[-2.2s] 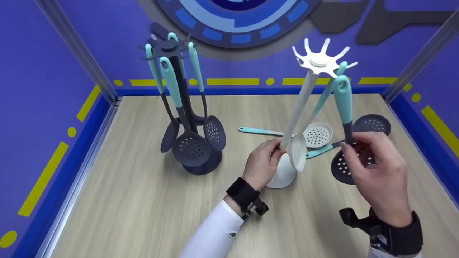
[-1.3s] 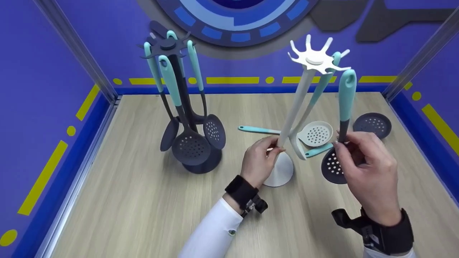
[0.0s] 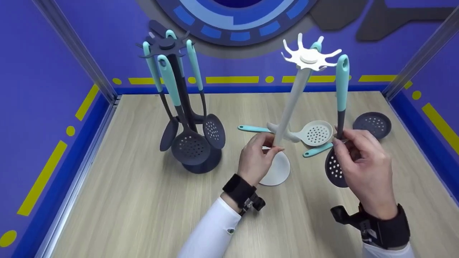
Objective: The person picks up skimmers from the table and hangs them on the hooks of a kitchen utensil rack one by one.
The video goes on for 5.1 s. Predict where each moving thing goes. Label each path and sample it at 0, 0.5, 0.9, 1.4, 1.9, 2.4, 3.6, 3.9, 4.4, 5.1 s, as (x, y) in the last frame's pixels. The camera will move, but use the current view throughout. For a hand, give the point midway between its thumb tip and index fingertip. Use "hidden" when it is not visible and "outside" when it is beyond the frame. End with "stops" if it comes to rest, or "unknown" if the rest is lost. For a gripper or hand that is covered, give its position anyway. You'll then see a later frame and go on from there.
dark skimmer with teal handle: (341, 120) (338, 120) (332, 121) (328, 121) (317, 119) (314, 119) (308, 113) stops
right hand: (337, 140) (333, 140) (331, 140) (323, 141) (308, 142) (305, 144) (312, 140) (310, 142) (325, 137) (332, 134)

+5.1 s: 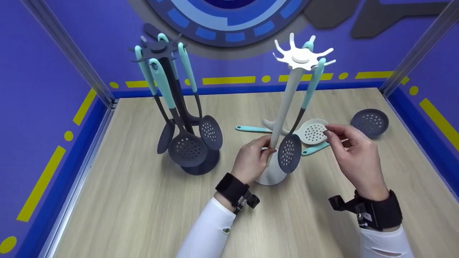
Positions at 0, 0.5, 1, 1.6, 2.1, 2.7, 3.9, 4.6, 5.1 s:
white utensil rack: (284, 108) (284, 108) (283, 108) (275, 106) (280, 107) stops
white skimmer with teal handle: (283, 132) (283, 132) (283, 132) (283, 132) (283, 132) (283, 132) (283, 132) (301, 108) (324, 101)
right hand: (328, 133) (327, 133) (326, 134) (325, 134) (323, 135) (312, 134) (293, 137) (309, 122) (327, 121)

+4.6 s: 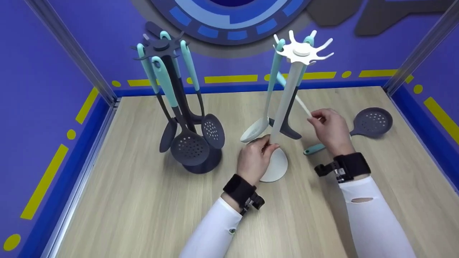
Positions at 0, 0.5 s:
white skimmer with teal handle: (304, 107) (328, 99)
right hand: (312, 120) (331, 119)

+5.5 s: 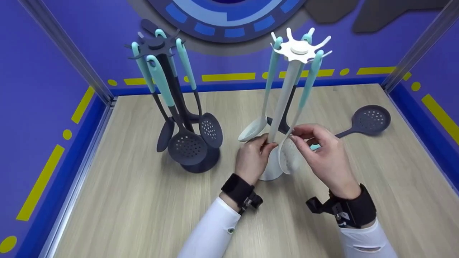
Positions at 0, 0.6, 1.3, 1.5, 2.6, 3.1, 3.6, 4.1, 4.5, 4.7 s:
dark skimmer with teal handle: (344, 133) (344, 133) (344, 133) (344, 133) (341, 135) (340, 135) (342, 135) (353, 111) (369, 104) (373, 104)
left hand: (277, 144) (276, 143) (275, 143) (275, 142) (275, 141) (275, 141) (275, 142) (276, 146) (273, 153) (272, 154)
right hand: (295, 137) (298, 135) (312, 129) (321, 126) (345, 139) (342, 138) (344, 137) (352, 123) (359, 114) (360, 114)

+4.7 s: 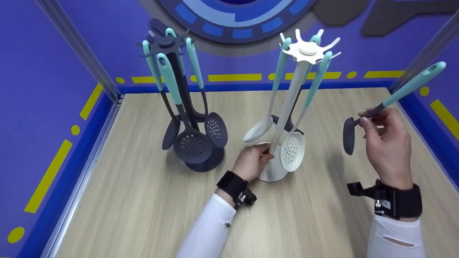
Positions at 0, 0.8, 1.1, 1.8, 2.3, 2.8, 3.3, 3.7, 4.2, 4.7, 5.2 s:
dark skimmer with teal handle: (381, 107) (371, 110) (371, 110) (367, 112) (360, 116) (341, 124) (334, 125) (328, 127) (319, 129) (316, 128) (310, 129)
left hand: (277, 155) (277, 154) (277, 151) (279, 152) (279, 152) (279, 153) (279, 155) (278, 154) (273, 158) (267, 173) (246, 173)
right hand: (366, 117) (359, 121) (360, 121) (357, 123) (349, 129) (333, 137) (326, 141) (323, 142) (315, 143) (314, 144) (310, 143)

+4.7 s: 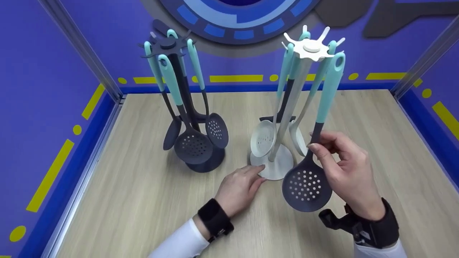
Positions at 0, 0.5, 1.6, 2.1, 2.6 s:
dark skimmer with teal handle: (317, 130) (311, 130) (302, 126) (298, 123) (298, 123)
left hand: (267, 175) (246, 174) stops
right hand: (315, 145) (310, 144) (301, 140) (297, 138) (297, 137)

